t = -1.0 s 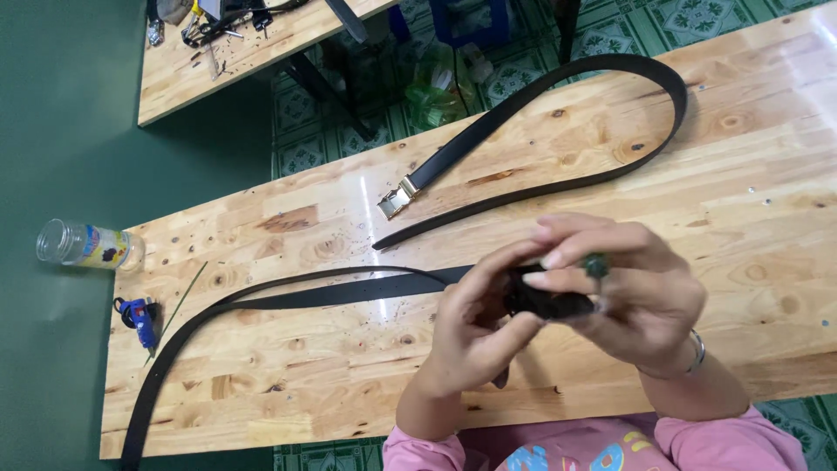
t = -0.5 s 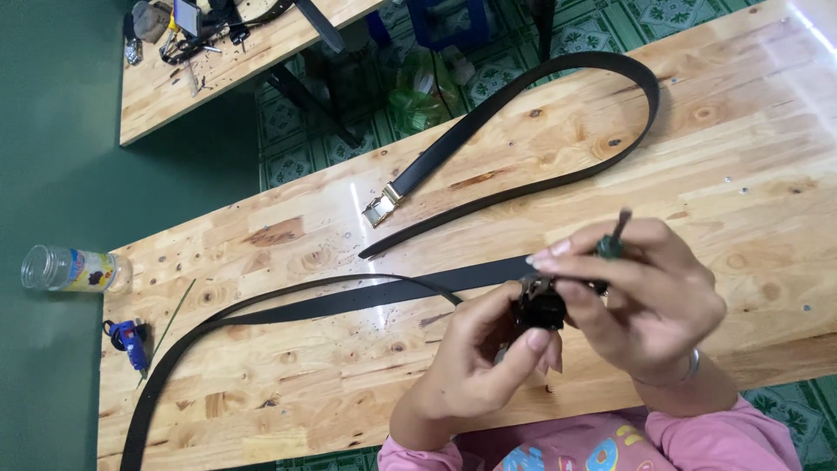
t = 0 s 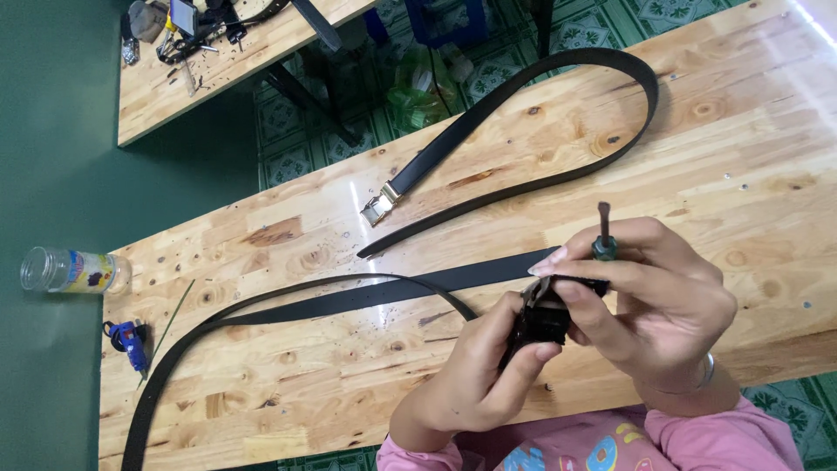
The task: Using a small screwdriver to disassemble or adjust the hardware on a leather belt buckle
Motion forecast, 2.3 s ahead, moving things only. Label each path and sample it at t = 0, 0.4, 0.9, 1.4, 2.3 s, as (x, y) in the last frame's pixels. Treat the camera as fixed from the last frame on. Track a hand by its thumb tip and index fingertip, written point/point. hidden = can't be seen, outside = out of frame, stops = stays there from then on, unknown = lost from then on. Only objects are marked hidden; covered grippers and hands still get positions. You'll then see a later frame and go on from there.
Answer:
green-handled screwdriver: (604, 246) (623, 269) (614, 285) (605, 285) (582, 211)
black leather belt with dark buckle: (541, 314) (550, 329) (538, 335) (527, 330) (533, 257)
left hand: (549, 347)/(551, 331) (562, 358)/(558, 346) (549, 359)/(526, 358) (543, 342)/(525, 357) (539, 257)/(545, 277)
right hand: (566, 276)/(561, 262) (582, 300)/(572, 281) (565, 316)/(558, 294) (557, 310)/(554, 292) (557, 246)/(555, 225)

